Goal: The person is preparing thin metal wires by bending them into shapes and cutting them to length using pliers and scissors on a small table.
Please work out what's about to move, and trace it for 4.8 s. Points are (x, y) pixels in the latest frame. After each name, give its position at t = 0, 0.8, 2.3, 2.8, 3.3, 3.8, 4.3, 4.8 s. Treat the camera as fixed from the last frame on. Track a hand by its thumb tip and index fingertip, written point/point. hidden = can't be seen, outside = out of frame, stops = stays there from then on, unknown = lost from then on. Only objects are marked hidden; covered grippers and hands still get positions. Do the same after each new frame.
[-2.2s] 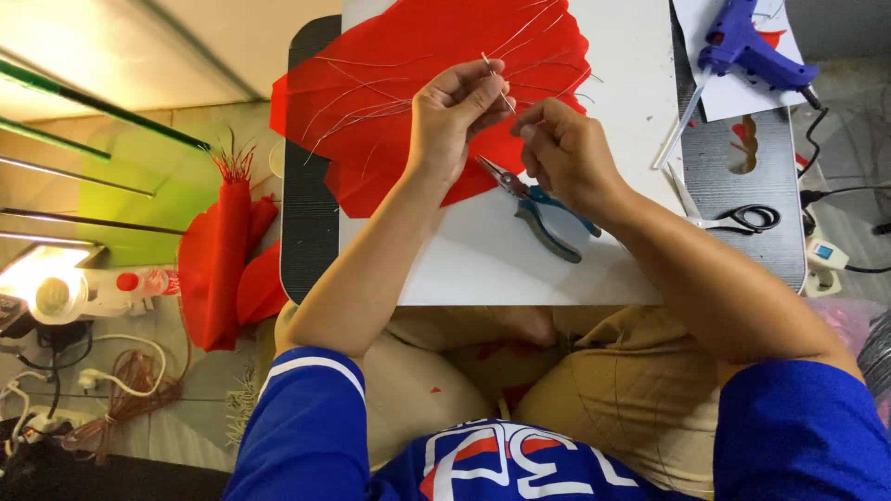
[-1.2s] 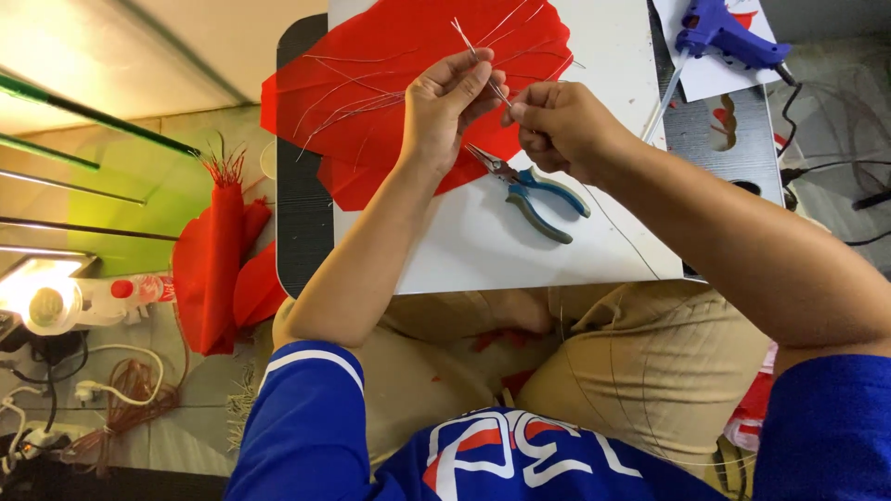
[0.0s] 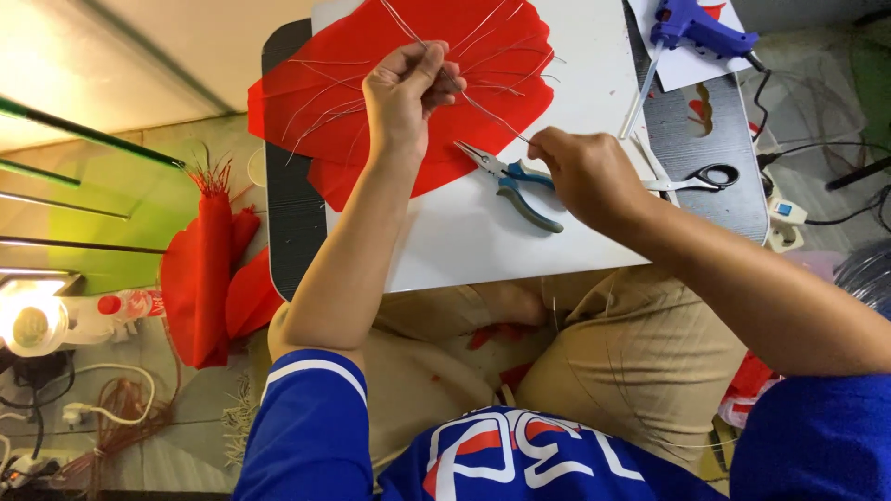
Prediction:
blue-handled needle-nose pliers: (510, 177) (510, 177) (510, 177) (510, 177) (510, 177) (505, 171) (565, 209) (577, 207)
long thin metal wire: (501, 122) (584, 216) (533, 249) (500, 253) (480, 228) (520, 146) (521, 121) (554, 101)
short cut length of thin wire: (439, 67) (543, 247) (517, 259) (487, 266) (464, 238) (443, 208) (446, 185) (474, 170)
left hand: (434, 50)/(442, 48) (409, 355)/(418, 352) (525, 253)/(534, 246) (488, 267)/(501, 266) (456, 244)/(474, 238) (440, 217)/(456, 204) (445, 192)/(460, 176) (475, 172)/(489, 159)
right hand: (543, 158)/(538, 156) (609, 206)/(599, 211) (551, 224)/(556, 238) (511, 243)/(523, 243) (535, 204)/(500, 218) (501, 206)/(524, 185) (587, 218)/(583, 227) (600, 220)/(588, 236)

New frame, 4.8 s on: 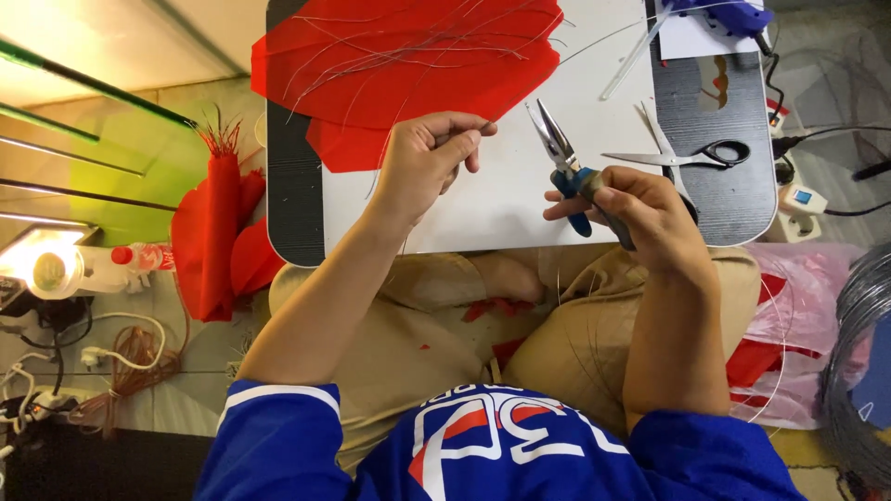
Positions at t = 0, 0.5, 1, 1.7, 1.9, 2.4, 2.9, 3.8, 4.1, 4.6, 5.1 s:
blue-handled needle-nose pliers: (572, 175) (560, 182) (557, 181) (553, 189) (559, 190) (556, 182) (552, 179) (543, 177) (544, 177) (568, 179) (525, 169)
long thin metal wire: (560, 64) (597, 121) (601, 120) (598, 125) (602, 134) (601, 119) (607, 115) (595, 127) (593, 129) (614, 136) (605, 6)
short cut length of thin wire: (473, 136) (511, 166) (509, 167) (506, 171) (512, 174) (510, 167) (513, 168) (488, 178) (479, 187) (499, 214) (371, 233)
left hand: (474, 138)/(490, 125) (509, 170)/(528, 161) (509, 172)/(531, 163) (505, 176)/(526, 171) (509, 179)/(531, 174) (510, 172)/(532, 169) (512, 173)/(532, 170) (502, 168)/(519, 162) (500, 170)/(520, 153) (506, 196)/(538, 183) (416, 199)/(431, 195)
right hand: (600, 194)/(587, 212) (575, 203)/(567, 220) (587, 196)/(567, 209) (577, 206)/(552, 218) (580, 209)/(559, 223) (572, 204)/(562, 183) (543, 190)/(532, 185) (507, 197)/(540, 195) (506, 195)/(544, 193) (533, 197)/(567, 192) (497, 198)/(551, 179)

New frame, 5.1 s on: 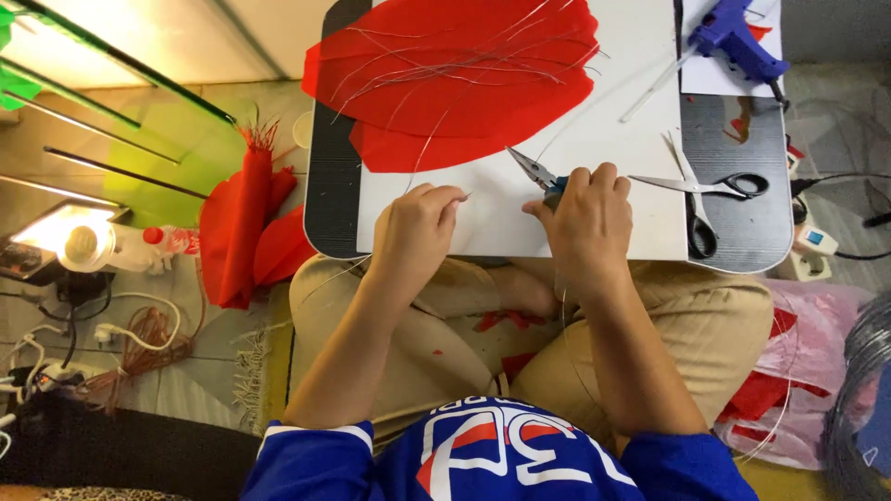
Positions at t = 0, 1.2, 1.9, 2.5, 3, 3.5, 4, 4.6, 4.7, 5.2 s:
blue-handled needle-nose pliers: (554, 184) hidden (551, 163) (551, 163) (551, 163) (557, 178) (583, 181) stops
long thin metal wire: (578, 114) (578, 114) (578, 114) (578, 114) (578, 114) (589, 66) (569, 77) (488, 208) (494, 186) (500, 258)
short cut length of thin wire: (404, 234) (337, 295) (483, 173) (530, 5) (549, 60) stops
left hand: (450, 204)/(463, 202) (443, 250)/(452, 245) (458, 73)/(469, 64) outside/(542, 5) (543, 60)/(554, 26) (556, 124)/(559, 124) (488, 140)/(502, 128) (442, 248)/(454, 249) (427, 239)/(442, 239) (435, 264)/(449, 270)
right hand: (524, 210)/(577, 196) outside (495, 214)/(485, 218) (545, 213)/(531, 188) (605, 184)/(621, 186) (549, 199)/(561, 208) (579, 203)/(593, 209) (811, 281)/(832, 291) (744, 291)/(780, 191) (739, 169)/(754, 158)

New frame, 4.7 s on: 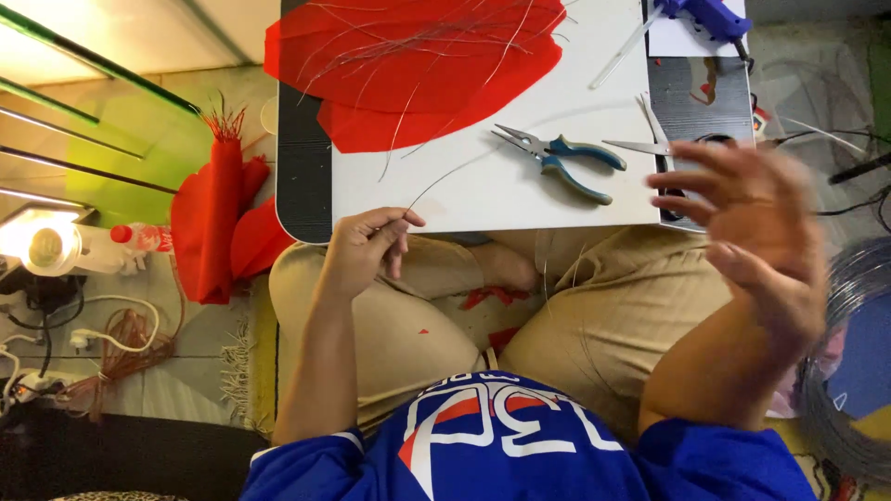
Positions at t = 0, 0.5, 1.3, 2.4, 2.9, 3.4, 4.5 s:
long thin metal wire: (466, 164) (478, 237) (551, 261) (603, 237) (609, 239) (592, 245) (640, 195)
left hand: (405, 224)/(419, 223) (414, 249)/(429, 255) (472, 252)/(493, 254) (473, 34)/(479, 30) outside/(500, 8) (488, 68)/(477, 77) (510, 66)/(504, 72)
right hand: (714, 251)/(743, 148) (705, 132)/(719, 120) (665, 293)/(666, 260) (639, 263)/(633, 249) (641, 265)/(635, 252) (630, 273)/(624, 259) (636, 216)/(636, 208)

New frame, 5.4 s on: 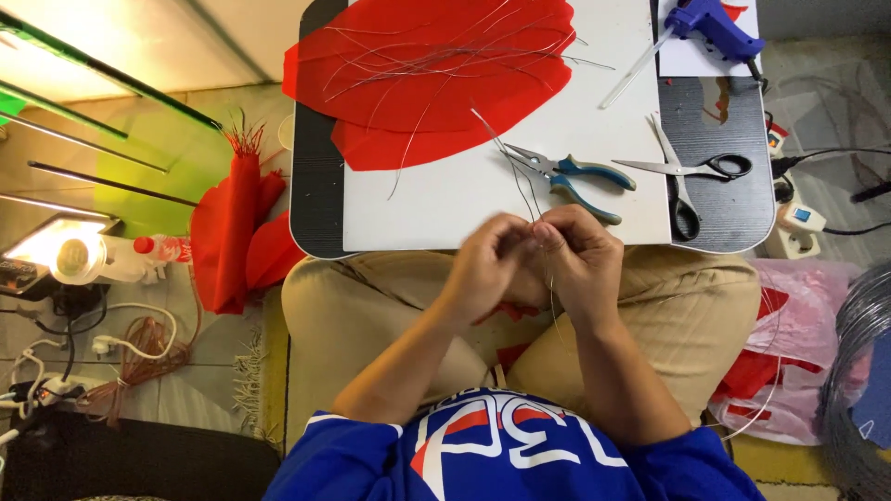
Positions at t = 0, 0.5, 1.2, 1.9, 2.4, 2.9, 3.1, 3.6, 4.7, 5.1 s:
long thin metal wire: (536, 223) (516, 224) (511, 228) (502, 231) (499, 228) (506, 220) (505, 215) (503, 223) stops
short cut length of thin wire: (518, 188) (501, 207) (496, 213) (485, 217) (480, 217) (491, 215) (494, 213) (495, 221) stops
left hand: (539, 244)/(538, 236) (499, 156)/(503, 126) (502, 178)/(500, 160) (464, 163)/(471, 149) (456, 159)/(464, 143) (464, 162)/(472, 145) (474, 165)/(472, 147) (470, 163)/(475, 148) (505, 194)/(505, 178) (500, 195)/(493, 180)
right hand: (537, 222)/(534, 230) (508, 233)/(504, 242) (515, 241)/(497, 255) (512, 248)/(500, 260) (511, 250)/(498, 262) (509, 251)/(511, 206) (506, 239)/(487, 223) (511, 252)/(491, 247) (525, 228)/(505, 250) (517, 229)/(498, 251)

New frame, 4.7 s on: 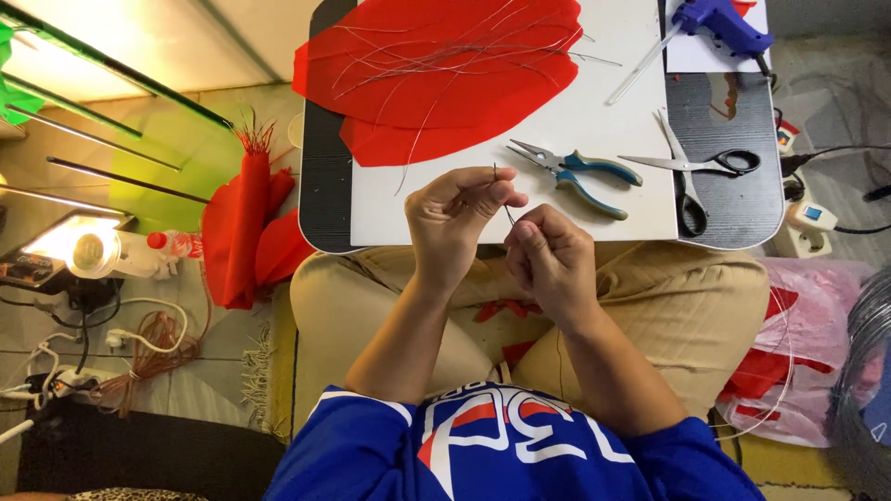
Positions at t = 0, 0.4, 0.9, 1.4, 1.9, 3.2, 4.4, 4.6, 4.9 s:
long thin metal wire: (511, 218) (508, 219) (509, 212) (524, 224) (529, 233) (510, 181) stops
short cut length of thin wire: (507, 210) (504, 212) (506, 207) (516, 202) (519, 200) (507, 175) (502, 177) stops
left hand: (510, 184)/(510, 169) (505, 186)/(499, 171) (509, 182)/(506, 169) (521, 183)/(515, 167) (523, 181)/(520, 168) (500, 148)/(501, 145) (490, 159)/(489, 154) stops
right hand: (529, 220)/(509, 241) (522, 220)/(502, 242) (519, 222)/(512, 221) (517, 213)/(520, 212) (519, 202)/(523, 209) (509, 188)/(506, 195) stops

